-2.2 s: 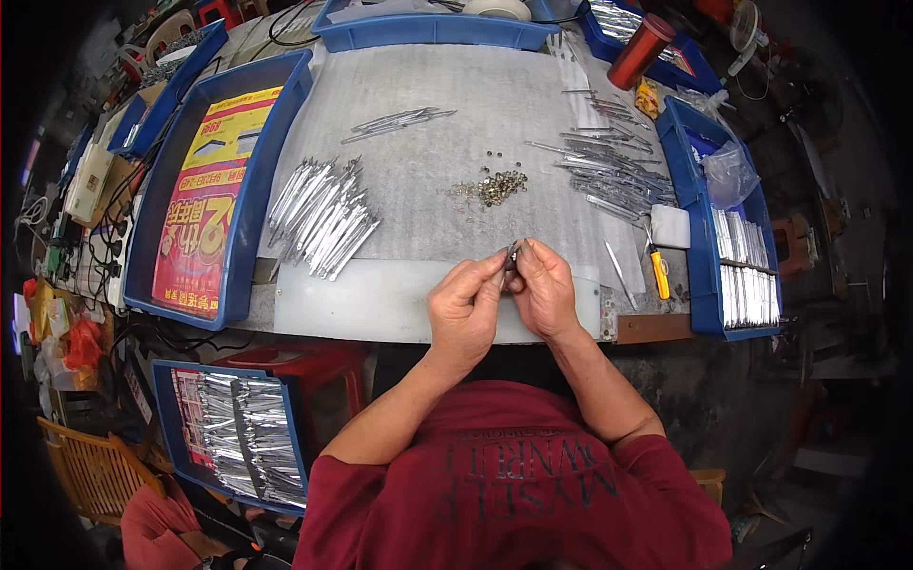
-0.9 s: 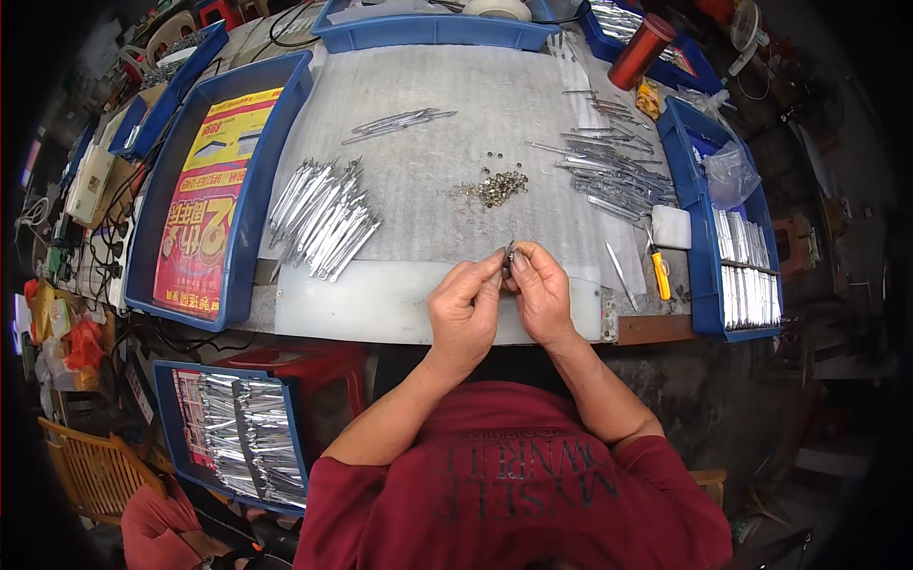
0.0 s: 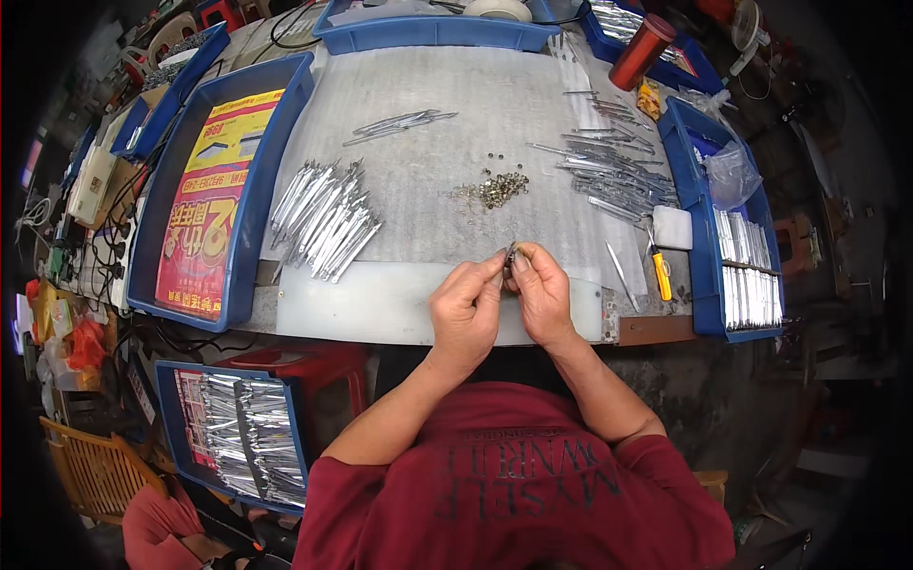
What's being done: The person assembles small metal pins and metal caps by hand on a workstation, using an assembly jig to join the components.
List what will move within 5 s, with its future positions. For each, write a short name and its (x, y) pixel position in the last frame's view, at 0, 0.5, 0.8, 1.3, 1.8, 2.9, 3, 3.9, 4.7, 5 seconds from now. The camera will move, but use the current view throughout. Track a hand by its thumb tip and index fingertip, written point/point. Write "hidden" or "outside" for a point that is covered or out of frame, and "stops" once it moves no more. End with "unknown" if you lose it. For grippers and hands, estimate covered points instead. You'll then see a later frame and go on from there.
right hand: (518, 257)/(501, 254) (521, 250)/(502, 254) (511, 256)/(497, 256) (515, 261)/(502, 261) (521, 256)/(502, 258) (516, 257)/(504, 264) (518, 257)/(505, 263) (533, 242)/(524, 248) (517, 261)/(515, 265) (515, 262)/(519, 264)

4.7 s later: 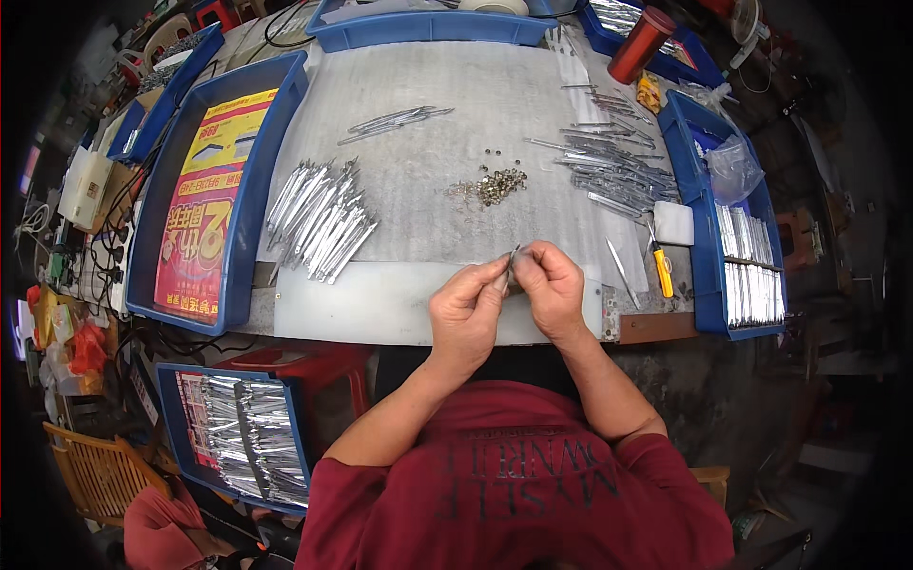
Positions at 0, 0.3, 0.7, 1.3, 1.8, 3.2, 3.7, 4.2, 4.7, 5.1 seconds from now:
silver metal pin: (511, 264) (511, 265) (512, 271) (516, 274) (516, 279) (477, 295) (528, 262) hidden hidden hidden
left hand: (502, 277)/(507, 258) (501, 282)/(507, 262) (503, 281)/(509, 264) (507, 281)/(513, 264) (506, 288)/(514, 267) (454, 323)/(481, 296) (513, 289)/(531, 266) (368, 252)/(370, 236) (369, 141)/(369, 135) (374, 129)/(378, 128)
right hand: (516, 259)/(514, 263) (514, 261)/(518, 262) (516, 260)/(517, 267) (522, 262)/(523, 267) (522, 269)/(526, 272) (574, 282)/(567, 286) (582, 283)/(574, 285) (581, 281)/(572, 282) (575, 284)/(568, 290) (574, 283)/(566, 288)

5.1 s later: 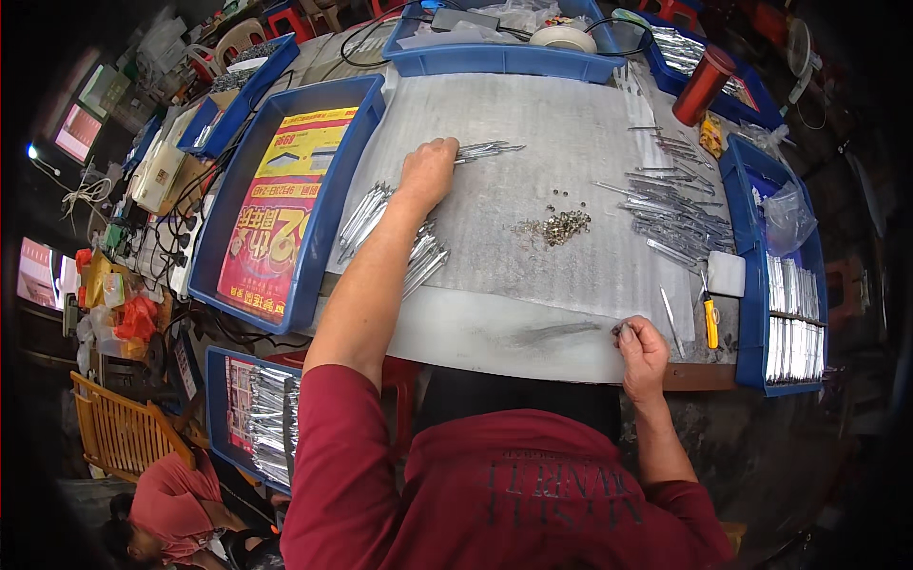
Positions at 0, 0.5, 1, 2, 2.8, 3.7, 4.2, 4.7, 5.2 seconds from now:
silver metal pin: (465, 160) (495, 149) (491, 285) (532, 282) (545, 290) stops
left hand: (447, 158)/(450, 157) (480, 162)/(481, 157) (486, 298)/(490, 290) (533, 299)/(528, 277) (540, 299)/(540, 281) (542, 305)/(545, 296) stops
right hand: (624, 327)/(616, 331) (620, 326)/(615, 331) (567, 269)/(568, 262) (547, 281)/(544, 289) (551, 297)/(545, 300) (560, 297)/(563, 294) (559, 295)/(561, 293) (557, 293)/(559, 293) (558, 289)/(554, 289)

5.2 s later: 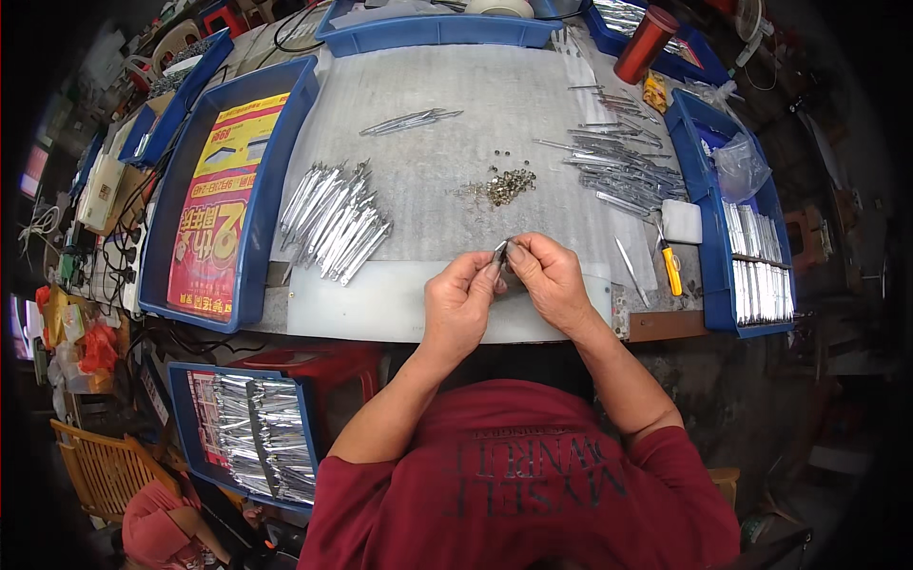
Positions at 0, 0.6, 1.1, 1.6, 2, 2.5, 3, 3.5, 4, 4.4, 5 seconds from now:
silver metal pin: (499, 255) (482, 255) (468, 255) (468, 257) (468, 258) (479, 250) (484, 248) (501, 259) stops
small metal cap: hidden hidden hidden hidden hidden hidden (520, 232) (508, 247) (510, 248) hidden hidden
left hand: (495, 264)/(501, 256) (480, 265)/(488, 261) (466, 265)/(473, 262) unknown
right hand: (511, 249)/(506, 250) (554, 206)/(553, 202) (544, 189)/(547, 190) (543, 197)/(547, 194) (539, 194)/(544, 193) (543, 191)/(546, 190) (524, 231)/(521, 233) (515, 247)/(510, 248) (519, 242)/(503, 251) (524, 233)/(509, 251) (522, 232)/(515, 236)

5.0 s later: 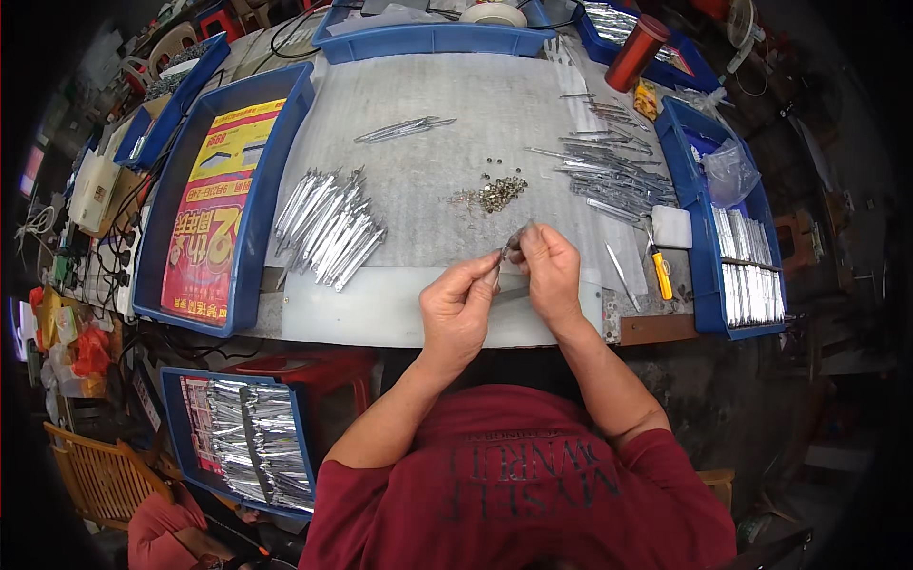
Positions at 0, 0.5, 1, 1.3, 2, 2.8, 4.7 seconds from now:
silver metal pin: (499, 262) (500, 267) (509, 270) (511, 272) (492, 264) (532, 287) hidden
left hand: (493, 271)/(499, 254) (494, 272)/(499, 252) (496, 275)/(500, 260) (504, 279)/(509, 262) (481, 279)/(489, 266) (501, 313)/(524, 290) (381, 127)/(382, 122)
right hand: (515, 238)/(507, 242) (505, 256)/(509, 256) (512, 256)/(513, 261) (517, 258)/(520, 263) (528, 260)/(528, 260) (568, 278)/(560, 282) (567, 283)/(560, 290)

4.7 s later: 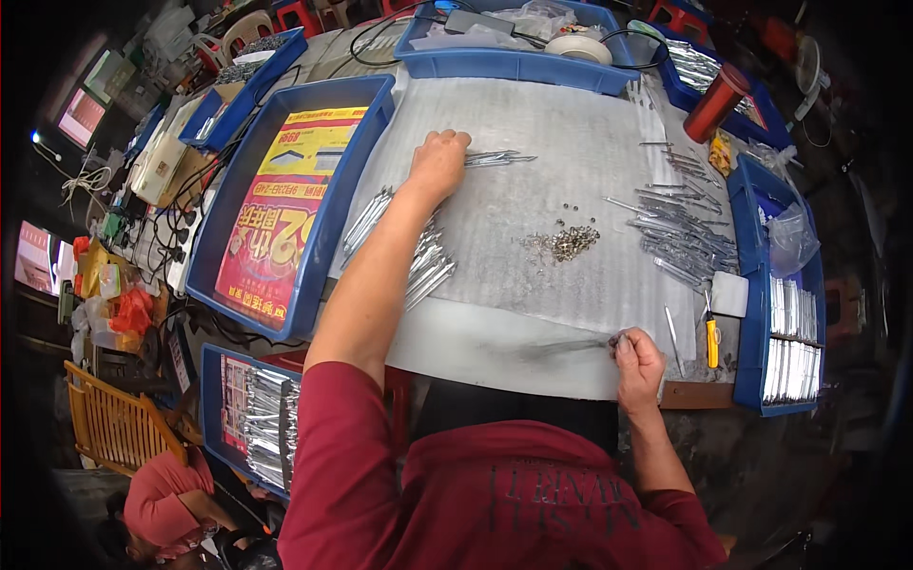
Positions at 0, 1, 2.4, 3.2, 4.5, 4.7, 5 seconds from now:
silver metal pin: hidden (578, 346) (528, 330) (545, 310) (554, 312) stops
left hand: (461, 150)/(463, 145) (564, 356)/(566, 341) (522, 339)/(525, 330) (540, 322)/(540, 303) (547, 324)/(546, 311) stops
right hand: (622, 338)/(614, 343) (596, 340)/(595, 325) (563, 272)/(565, 270) (555, 320)/(550, 325) (561, 319)/(561, 313) stops

